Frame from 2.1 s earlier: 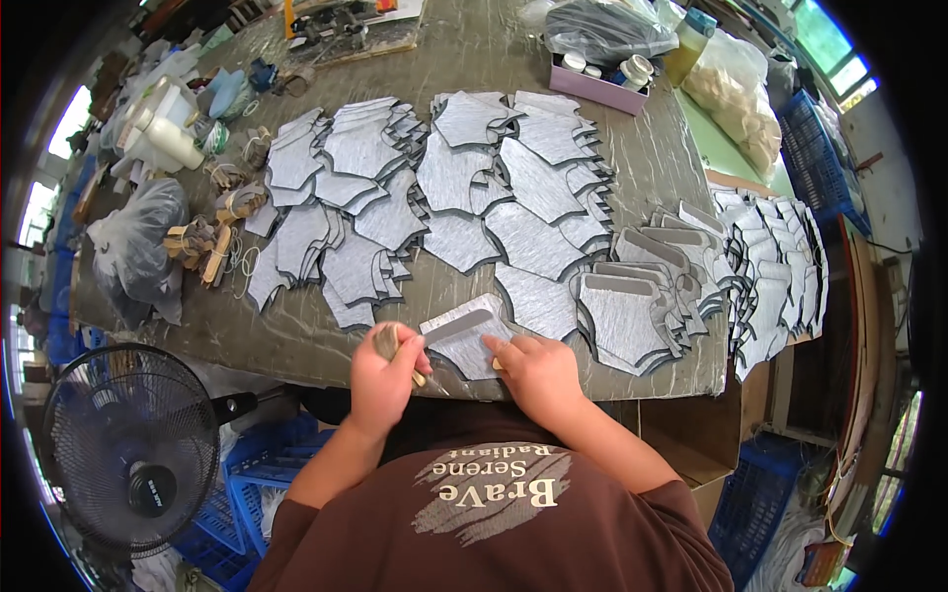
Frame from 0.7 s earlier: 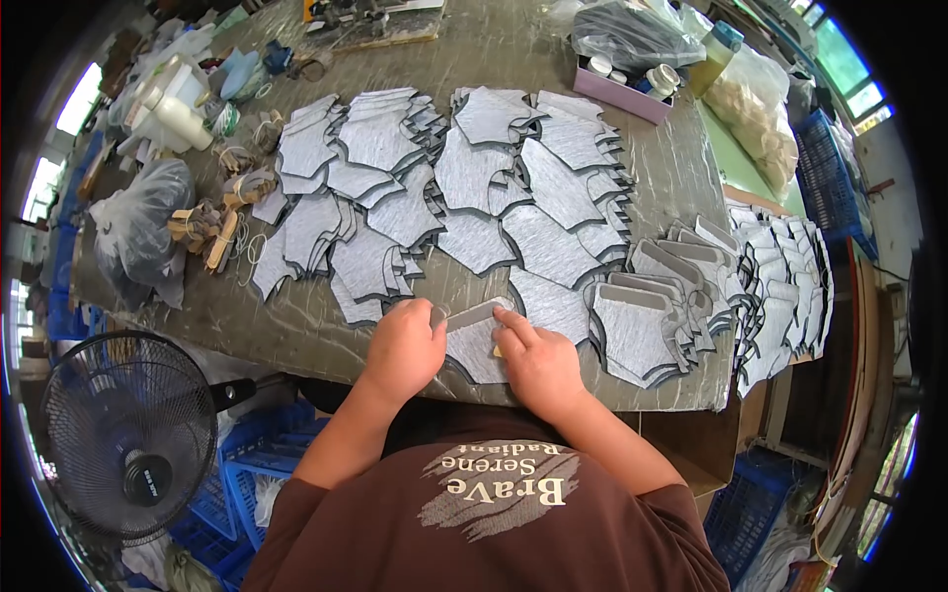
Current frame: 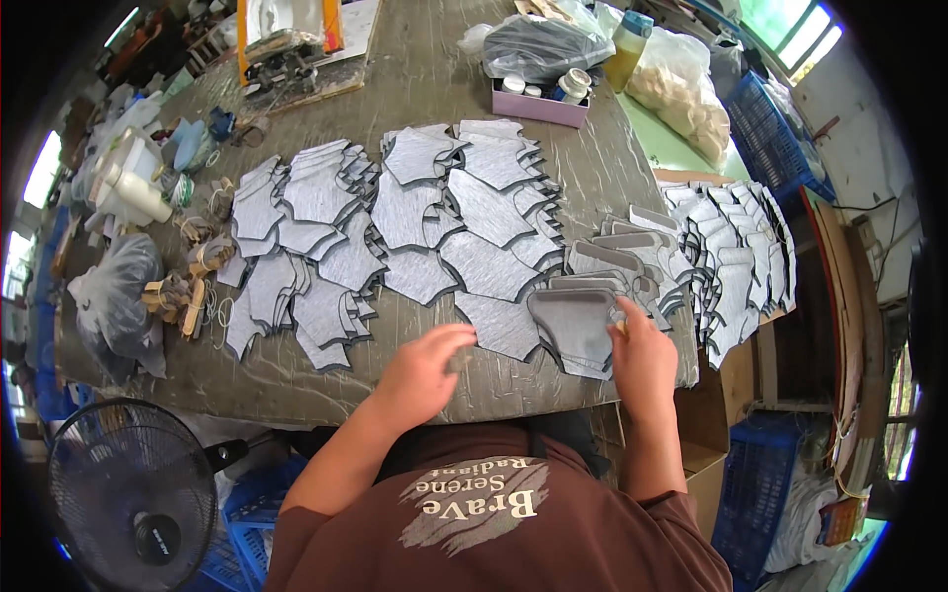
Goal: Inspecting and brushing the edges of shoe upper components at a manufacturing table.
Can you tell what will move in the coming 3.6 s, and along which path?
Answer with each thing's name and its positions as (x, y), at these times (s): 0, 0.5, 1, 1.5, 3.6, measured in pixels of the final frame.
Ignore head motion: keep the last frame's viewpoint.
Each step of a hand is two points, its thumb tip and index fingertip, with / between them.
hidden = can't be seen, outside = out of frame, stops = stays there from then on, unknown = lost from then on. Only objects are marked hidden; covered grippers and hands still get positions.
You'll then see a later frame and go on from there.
bundle of adhesive strips: (408, 368) (438, 380) (470, 393) (466, 390) (416, 327)
grey shoe upper piece: (486, 266) (481, 312) (484, 319) (484, 319) (470, 354)
grey shoe upper piece: (498, 324) (490, 377) hidden hidden (490, 395)
left hand: (458, 358)/(468, 335) (471, 415)/(478, 387) (499, 417)/(483, 354) (500, 414)/(488, 358) (440, 334)/(435, 336)
right hand: (603, 338)/(606, 320) (596, 352)/(592, 327) (483, 391)/(481, 385) (487, 389)/(487, 393) (482, 394)/(483, 369)

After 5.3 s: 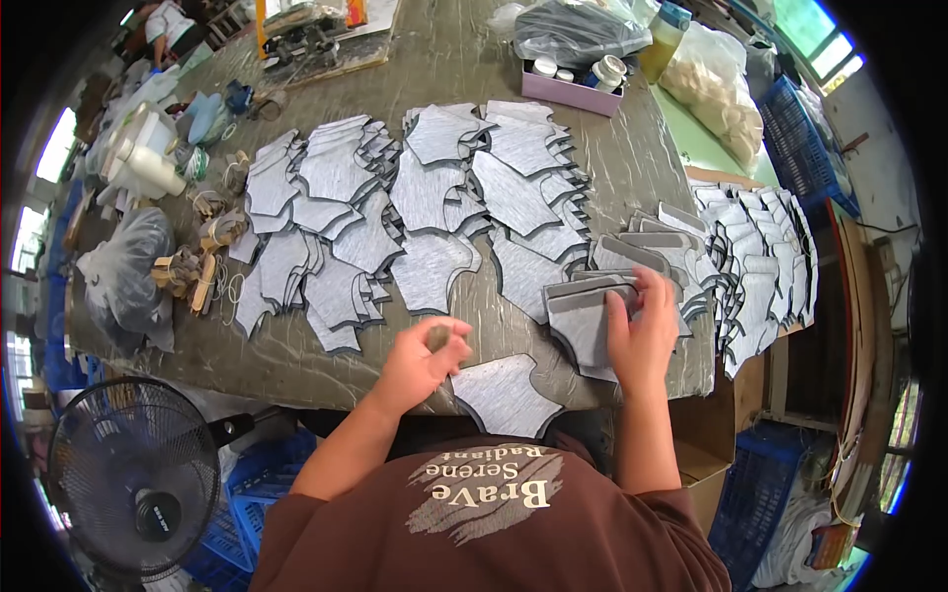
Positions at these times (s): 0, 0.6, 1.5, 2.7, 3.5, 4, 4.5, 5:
bundle of adhesive strips: (437, 339) (472, 366) (438, 378) (437, 370) (451, 368) (457, 373) (463, 379) (469, 385)
grey shoe upper piece: (505, 395) (505, 395) (505, 395) (498, 397) (527, 399) (609, 341) stops
grey shoe upper piece: (431, 268) (431, 268) (431, 268) (431, 268) (431, 268) (468, 333) (471, 378) (476, 387)
dark grey reinforcing strip: hidden hidden hidden (492, 372) (519, 368) (604, 309) stops
left hand: (469, 347)/(472, 338) (499, 403)/(485, 316) (466, 378)/(472, 358) (459, 379)/(452, 385) (471, 368)/(466, 362) (477, 386)/(476, 364) (492, 412)/(471, 332) (498, 428)/(488, 343)
right hand: (614, 301)/(625, 285) (485, 366)/(485, 361) (538, 351)/(539, 353) (517, 403)/(520, 394) (555, 364)/(557, 362) (492, 364)/(500, 335) (480, 384)/(479, 367) (479, 384)/(475, 386)

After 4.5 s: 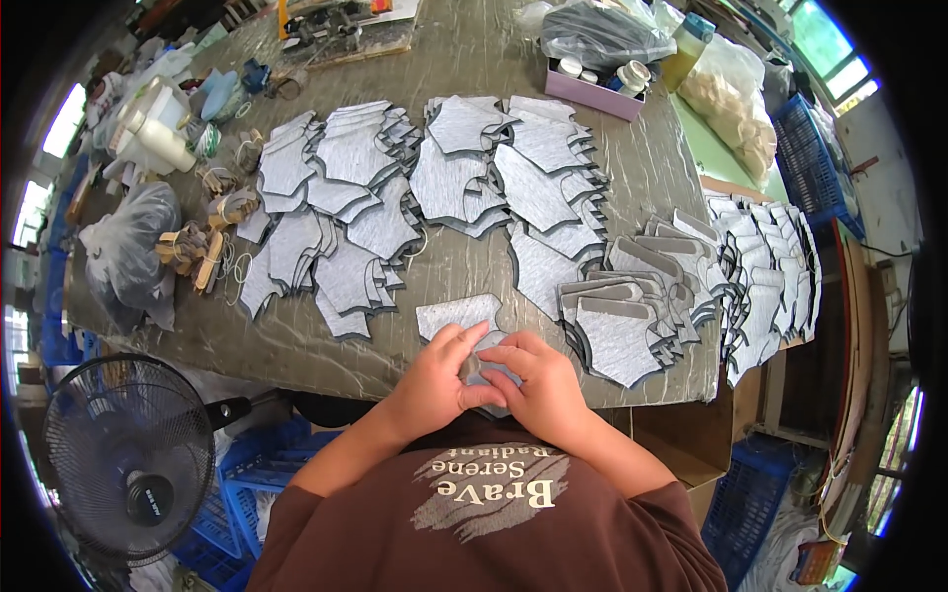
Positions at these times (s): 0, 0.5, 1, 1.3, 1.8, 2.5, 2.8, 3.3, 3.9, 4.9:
bundle of adhesive strips: (472, 371) (479, 377) (422, 364) (390, 357) (424, 367) (446, 371) (430, 374) (466, 357) (462, 357) (405, 297)
grey shoe upper piece: (483, 370) (491, 379) (501, 390) (501, 390) (485, 380) (484, 382) (495, 383) (616, 337) stops
grey shoe upper piece: (455, 315) (455, 315) (455, 315) (455, 315) (455, 315) (455, 315) (455, 315) (455, 315) (455, 315) (466, 338)
dark grey reinforcing strip: hidden hidden hidden (465, 349) (483, 356) (482, 358) (493, 357) (609, 306) stops
left hand: (500, 406)/(482, 324) (506, 421)/(499, 337) (481, 379)/(485, 364) (424, 358)/(420, 360) (452, 371)/(446, 376) (454, 375)/(446, 370) (451, 371)/(447, 372) (500, 375)/(482, 316) (489, 367)/(493, 337) (431, 304)/(427, 310)
right hand: (489, 377)/(489, 360) (487, 377)/(483, 379) (499, 363)/(499, 364) (537, 355)/(540, 348) (500, 379)/(503, 371) (503, 379)/(506, 369) (513, 372)/(532, 330) (548, 360)/(549, 345) (480, 376)/(479, 381) (488, 354)/(489, 341)

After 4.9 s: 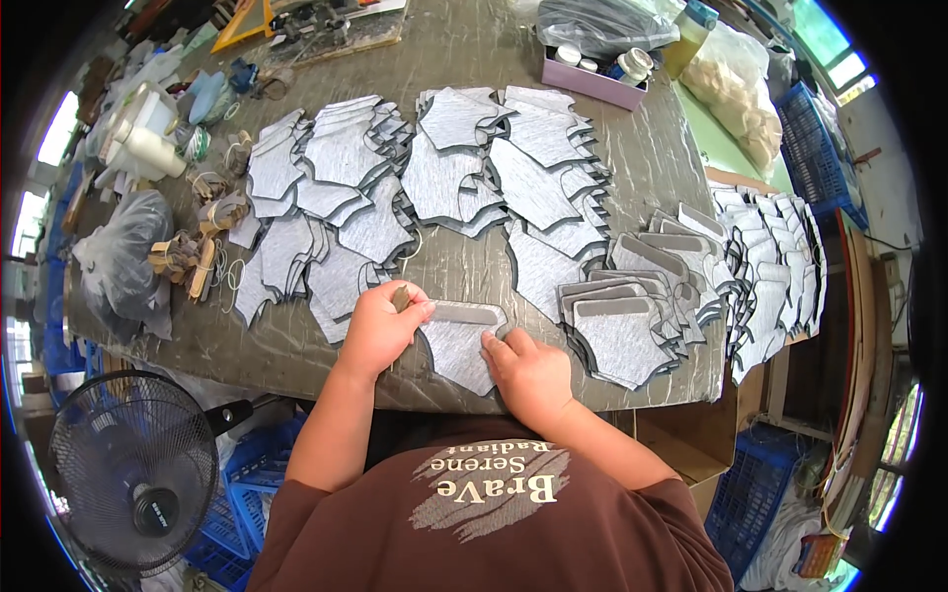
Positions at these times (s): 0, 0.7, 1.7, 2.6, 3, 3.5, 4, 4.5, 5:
bundle of adhesive strips: (401, 299) (412, 299) hidden (438, 324) (436, 392) (469, 379) (426, 358) (419, 343) (371, 312)
grey shoe upper piece: (462, 348) (463, 346) (612, 307) (593, 338) stops
grey shoe upper piece: hidden hidden hidden (493, 279) (463, 305) stops
dark grey reinforcing strip: (464, 314) (462, 311) (617, 280) (594, 301) stops
dark grey reinforcing strip: hidden hidden hidden hidden hidden hidden (480, 382) (481, 346) (438, 287)
left hand: (428, 305)/(424, 311) (427, 305)/(420, 307) (554, 245)/(579, 226) (466, 335)/(461, 311) (455, 395)/(466, 374) (492, 416)/(474, 337) (454, 363)/(457, 346) (441, 343)/(448, 339) (399, 305)/(393, 305)
right hand: (488, 355)/(489, 342) (499, 364)/(494, 345) (597, 344)/(608, 321) (523, 357)/(531, 330) (496, 375)/(495, 361) (482, 382)/(480, 377) (490, 358)/(491, 367) (568, 313)/(573, 318) (472, 368)/(471, 338)

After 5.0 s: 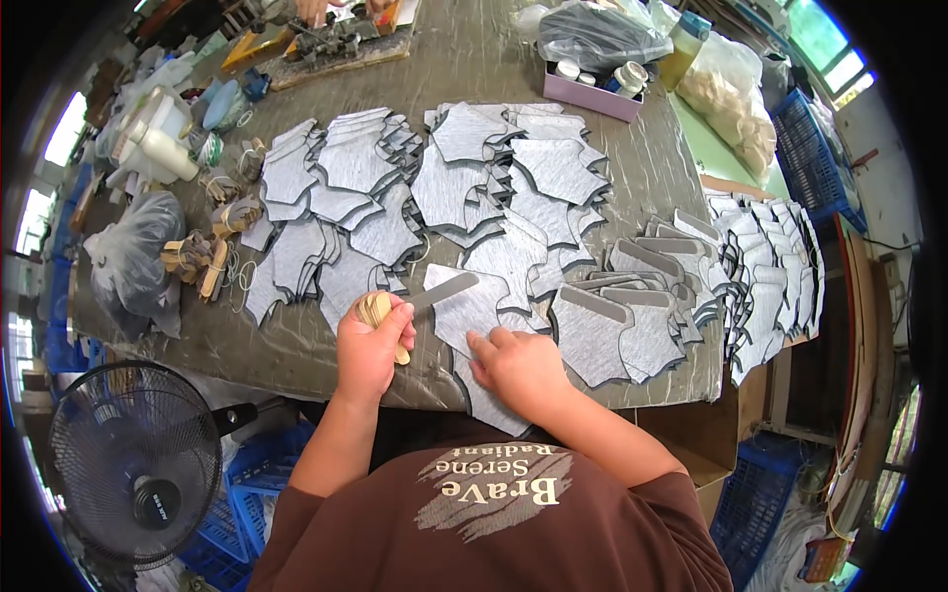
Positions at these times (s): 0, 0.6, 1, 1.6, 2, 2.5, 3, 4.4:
bundle of adhesive strips: (378, 314) (383, 339) (398, 340) (415, 340) (407, 355) hidden hidden (447, 339)
grey shoe upper piece: (493, 404) (457, 372) (461, 378) (462, 379) (487, 390) (536, 363) (578, 338) (578, 338)
grey shoe upper piece: (465, 311) (494, 322) (494, 322) (494, 322) (494, 322) (502, 334) (498, 331) hidden
dark grey reinforcing strip: (443, 290) (445, 331) (455, 347) (458, 345) (481, 359) (527, 331) (571, 303) (571, 303)
left hand: (405, 308)/(399, 307) (407, 341)/(405, 340) (419, 348)/(418, 351) (424, 347)/(415, 342) (435, 356)/(435, 357) (478, 367)/(477, 338) (468, 386)/(469, 353) (478, 347)/(484, 336)
right hand: (475, 370)/(475, 341) (488, 394)/(495, 384) (491, 383)/(490, 373) (494, 381)/(492, 371) (509, 363)/(516, 346) (555, 302)/(545, 282) (590, 304)/(586, 289) (494, 355)/(495, 360)

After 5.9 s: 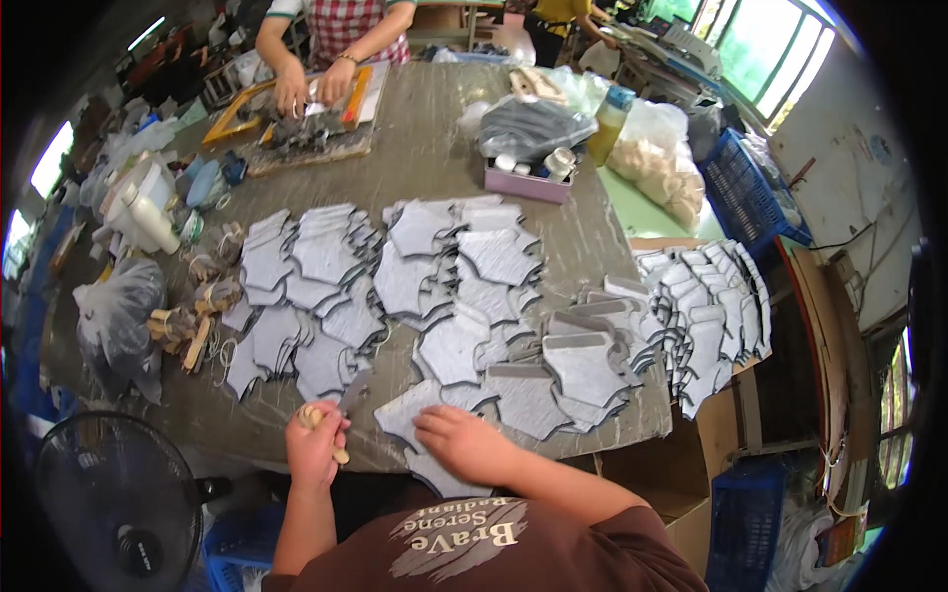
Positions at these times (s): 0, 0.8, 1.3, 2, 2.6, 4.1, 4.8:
bundle of adhesive strips: (314, 422) (361, 402) (367, 400) (350, 434) hidden (426, 431) (345, 420)
grey shoe upper piece: (412, 414) (418, 422) (416, 423) (423, 426) (490, 405) (581, 381) (581, 381)
grey shoe upper piece: (447, 477) (447, 477) (447, 477) (447, 477) (480, 452) (466, 465) (457, 443)
dark grey reinforcing strip: (354, 391) (410, 397) (409, 398) (411, 410) (496, 377) (572, 350) (572, 350)
left hand: (337, 415)/(333, 414) (384, 408)/(380, 410) (384, 405)/(380, 410) (380, 431)/(373, 426) (443, 455)/(446, 422) (458, 454)/(452, 406) (371, 414)/(368, 416)
right hand: (436, 453)/(424, 437) (445, 442)/(446, 434) (444, 435)/(448, 429) (451, 431)/(449, 399) (515, 395)/(523, 379) (445, 437)/(445, 439) (491, 422)/(490, 416)

